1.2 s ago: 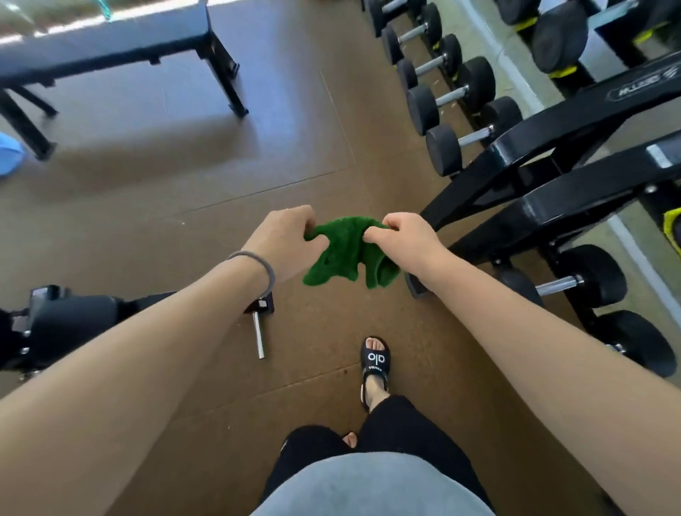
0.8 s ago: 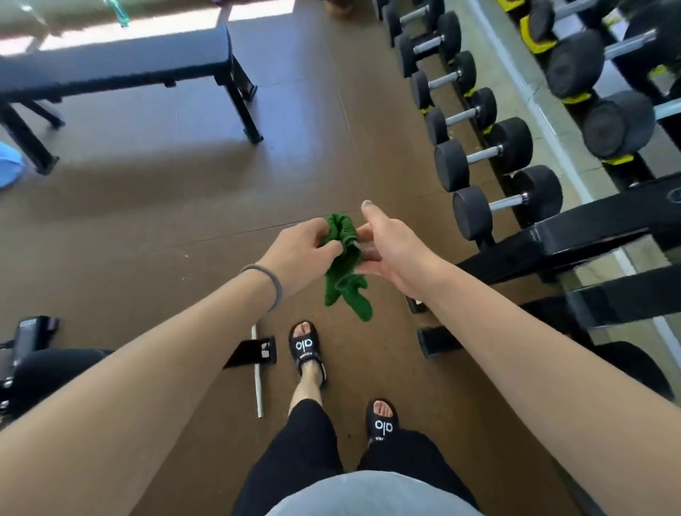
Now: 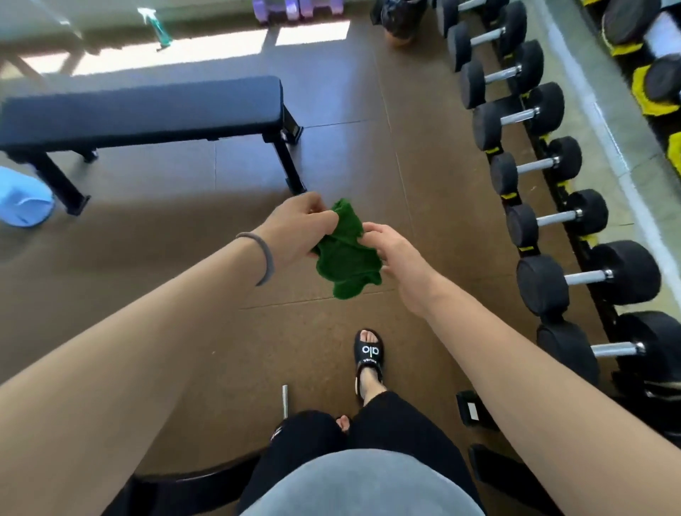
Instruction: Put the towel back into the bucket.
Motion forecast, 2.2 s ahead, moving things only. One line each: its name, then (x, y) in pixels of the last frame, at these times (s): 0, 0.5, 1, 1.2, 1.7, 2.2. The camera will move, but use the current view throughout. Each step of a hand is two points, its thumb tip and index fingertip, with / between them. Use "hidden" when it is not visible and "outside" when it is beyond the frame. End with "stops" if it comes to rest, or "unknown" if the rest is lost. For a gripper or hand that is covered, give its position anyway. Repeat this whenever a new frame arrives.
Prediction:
green towel: (347, 253) (178, 166) (33, 135) outside outside outside
left hand: (329, 216)/(328, 222) (132, 145)/(134, 144) outside outside outside outside
right hand: (358, 237)/(351, 234) (185, 161)/(195, 173) (40, 124)/(60, 132) (8, 112)/(24, 116) outside outside

